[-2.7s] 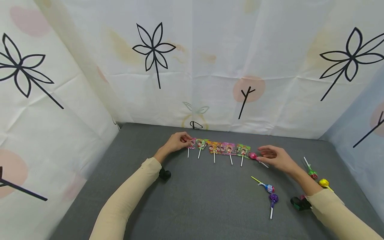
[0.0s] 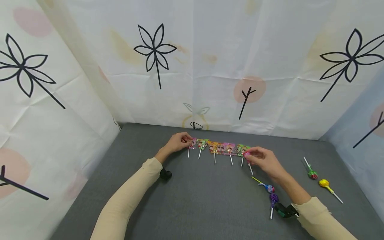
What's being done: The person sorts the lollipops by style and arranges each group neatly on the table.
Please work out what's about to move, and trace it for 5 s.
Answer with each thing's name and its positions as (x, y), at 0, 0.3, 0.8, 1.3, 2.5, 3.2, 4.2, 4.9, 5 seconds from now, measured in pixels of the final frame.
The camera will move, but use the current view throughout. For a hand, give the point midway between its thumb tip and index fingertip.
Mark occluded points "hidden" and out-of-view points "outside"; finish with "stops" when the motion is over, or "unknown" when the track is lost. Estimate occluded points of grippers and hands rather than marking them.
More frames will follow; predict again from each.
round hot-pink lollipop: (247, 156) (240, 156) (232, 157) (218, 158) (190, 166) (185, 164) stops
right hand: (246, 155) (240, 152) (230, 155) (216, 158) (188, 166) (184, 163) stops

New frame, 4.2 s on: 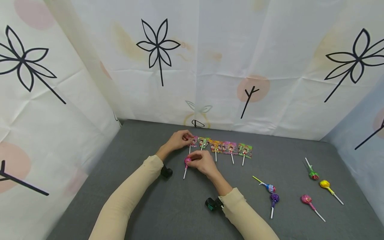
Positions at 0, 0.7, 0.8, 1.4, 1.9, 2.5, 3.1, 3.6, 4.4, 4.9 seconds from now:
left hand: (192, 140) (192, 140) (192, 140) (192, 140) (192, 140) (192, 140) (190, 138) (184, 151) (187, 161) (189, 163)
right hand: (186, 161) (186, 161) (187, 161) (188, 161) (188, 162) (188, 163) (193, 160) (206, 159) (234, 166) (254, 169)

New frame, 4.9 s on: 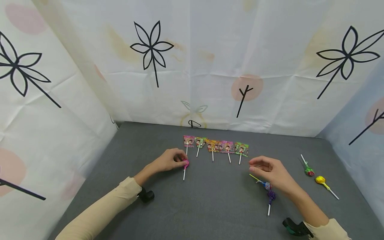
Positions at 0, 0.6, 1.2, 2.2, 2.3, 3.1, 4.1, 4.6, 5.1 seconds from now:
blue lollipop with yellow stick: (267, 186) (267, 186) (267, 186) (268, 182) (268, 181) (260, 172) (241, 170) (235, 166) (228, 164)
right hand: (250, 167) (265, 175) (264, 183) (265, 183) (265, 182) (258, 172) (241, 171) (235, 167) (228, 164)

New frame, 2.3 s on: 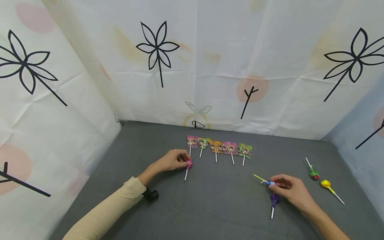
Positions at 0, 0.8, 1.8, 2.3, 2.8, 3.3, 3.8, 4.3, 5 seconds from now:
blue lollipop with yellow stick: (271, 183) (263, 174) (244, 172) (238, 167) (232, 165) (222, 167) (211, 168) (203, 168) (199, 166)
right hand: (269, 184) (261, 174) (244, 172) (238, 168) (231, 166) (221, 168) (210, 168) (202, 169) (198, 165)

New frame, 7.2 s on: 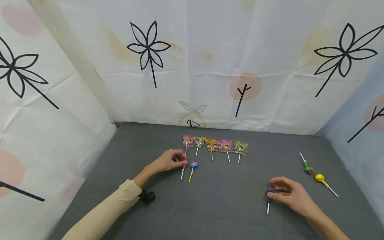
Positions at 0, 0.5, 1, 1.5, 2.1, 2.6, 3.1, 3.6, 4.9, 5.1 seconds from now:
round purple lollipop: (271, 195) (270, 194) (263, 184) (247, 175) (224, 169) (209, 168) (204, 168) (204, 167) (200, 167) (200, 167)
right hand: (268, 189) (266, 194) (259, 183) (245, 175) (223, 169) (207, 168) (202, 167) (202, 167) (223, 168) (232, 168)

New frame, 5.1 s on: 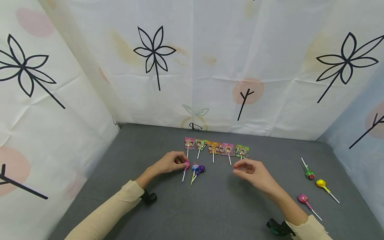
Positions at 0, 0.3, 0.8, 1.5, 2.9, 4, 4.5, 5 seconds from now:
round pink lollipop: (303, 199) (303, 199) (303, 199) (303, 199) (302, 193) (270, 180) (259, 177) (246, 175)
right hand: (234, 171) (250, 172) (278, 176) (303, 188) (298, 191) (268, 178) (257, 174) (244, 174)

